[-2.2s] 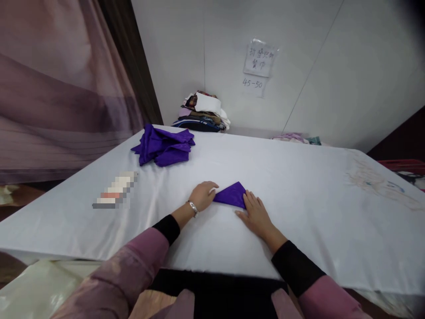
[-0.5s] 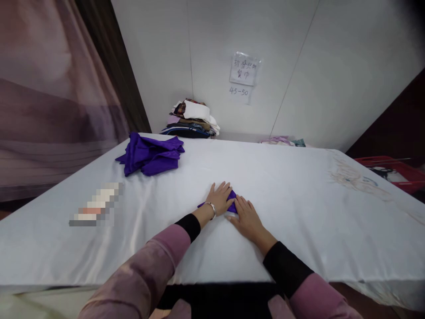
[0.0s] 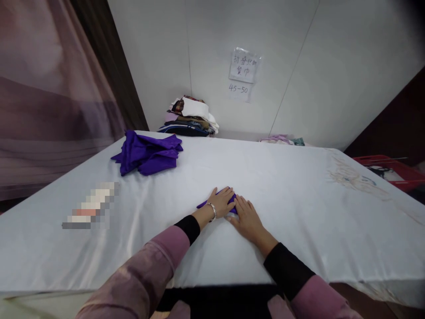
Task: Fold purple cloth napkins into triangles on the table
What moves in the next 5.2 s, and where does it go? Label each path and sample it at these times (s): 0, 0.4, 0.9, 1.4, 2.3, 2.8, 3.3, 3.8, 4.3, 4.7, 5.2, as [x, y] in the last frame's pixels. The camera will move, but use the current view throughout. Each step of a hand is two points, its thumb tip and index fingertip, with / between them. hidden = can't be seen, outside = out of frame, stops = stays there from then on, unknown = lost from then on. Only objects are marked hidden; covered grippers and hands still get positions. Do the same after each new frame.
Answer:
left hand: [235, 203]/[237, 193] [224, 192]/[222, 184] [214, 200]/[212, 189] [227, 198]/[230, 188] unknown

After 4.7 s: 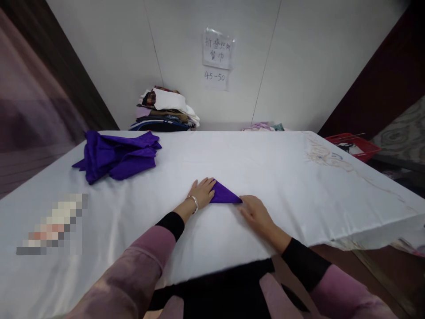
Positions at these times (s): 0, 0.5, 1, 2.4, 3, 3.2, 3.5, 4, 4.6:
right hand: [239, 209]/[238, 199] [240, 199]/[241, 204] [239, 199]/[242, 205] [218, 207]/[220, 189] [218, 208]/[220, 189] unknown

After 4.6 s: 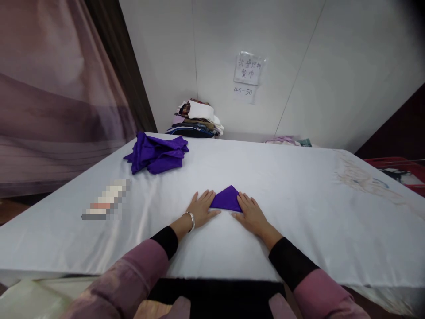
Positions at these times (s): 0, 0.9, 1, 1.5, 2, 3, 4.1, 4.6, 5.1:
purple napkin folded into a triangle: [228, 199] [228, 199] [228, 199] [228, 199] [231, 197] [241, 186] [231, 209] stops
left hand: [221, 210]/[218, 194] [216, 211]/[227, 201] [217, 209]/[227, 199] [230, 200]/[229, 190] [231, 191]/[229, 185] [235, 191]/[236, 189] [244, 214]/[242, 212] [244, 215]/[243, 215] [241, 218]/[243, 220]
right hand: [233, 214]/[236, 196] [234, 218]/[237, 200] [233, 217]/[237, 199] [231, 211]/[236, 194] [232, 211]/[235, 194] [250, 191]/[248, 188] [254, 204]/[254, 207] [256, 202]/[253, 200] [237, 213]/[236, 199]

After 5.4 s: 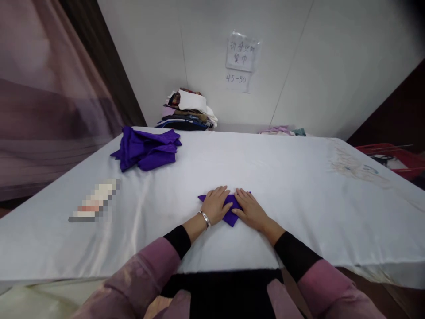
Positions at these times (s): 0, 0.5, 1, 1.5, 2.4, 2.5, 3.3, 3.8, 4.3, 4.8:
left hand: [230, 204]/[230, 194] [195, 203]/[192, 192] [199, 196]/[203, 190] [201, 196]/[205, 193] [231, 208]/[229, 193] [231, 209]/[229, 193] [232, 209]/[229, 193] [225, 210]/[231, 196] [227, 210]/[230, 193] [230, 211]/[229, 195]
right hand: [232, 211]/[233, 193] [233, 212]/[233, 194] [233, 212]/[233, 193] [232, 211]/[233, 193] [232, 211]/[233, 193] [233, 211]/[234, 192] [258, 199]/[258, 192] [209, 211]/[212, 190] [213, 202]/[217, 185] [226, 195]/[231, 182]

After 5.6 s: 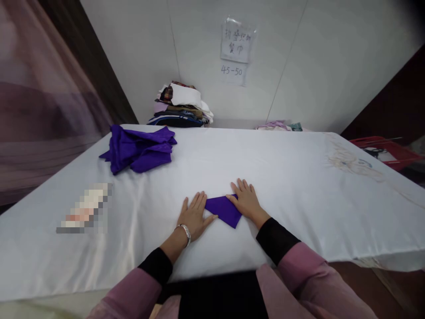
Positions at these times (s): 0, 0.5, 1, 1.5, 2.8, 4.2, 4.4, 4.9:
purple napkin folded into a triangle: [226, 208] [226, 208] [226, 208] [226, 208] [226, 208] [219, 189] [219, 187] [219, 185]
left hand: [216, 215]/[208, 195] [209, 207]/[196, 193] [234, 203]/[223, 188] [214, 208]/[203, 192] [232, 205]/[227, 192] [215, 181]/[211, 181] [218, 171]/[211, 169] [220, 168]/[218, 166]
right hand: [227, 196]/[232, 183] [228, 196]/[232, 184] [229, 196]/[232, 184] [228, 195]/[232, 184] [258, 190]/[259, 184] [226, 179]/[225, 166] [227, 176]/[226, 164] [226, 169]/[223, 166]

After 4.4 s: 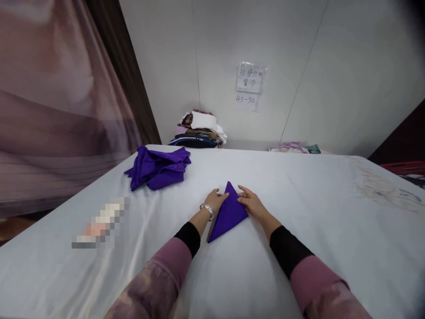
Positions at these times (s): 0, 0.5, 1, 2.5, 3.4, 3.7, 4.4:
purple napkin folded into a triangle: [228, 212] [229, 209] [225, 205] [231, 203] stops
left hand: [229, 194]/[222, 190] [231, 191]/[228, 188] [229, 187]/[228, 183] [234, 188]/[235, 185] [232, 186]/[233, 183] [233, 188]/[234, 183] [236, 190]/[238, 185]
right hand: [238, 200]/[237, 186] [236, 192]/[234, 188] [233, 186]/[232, 184] stops

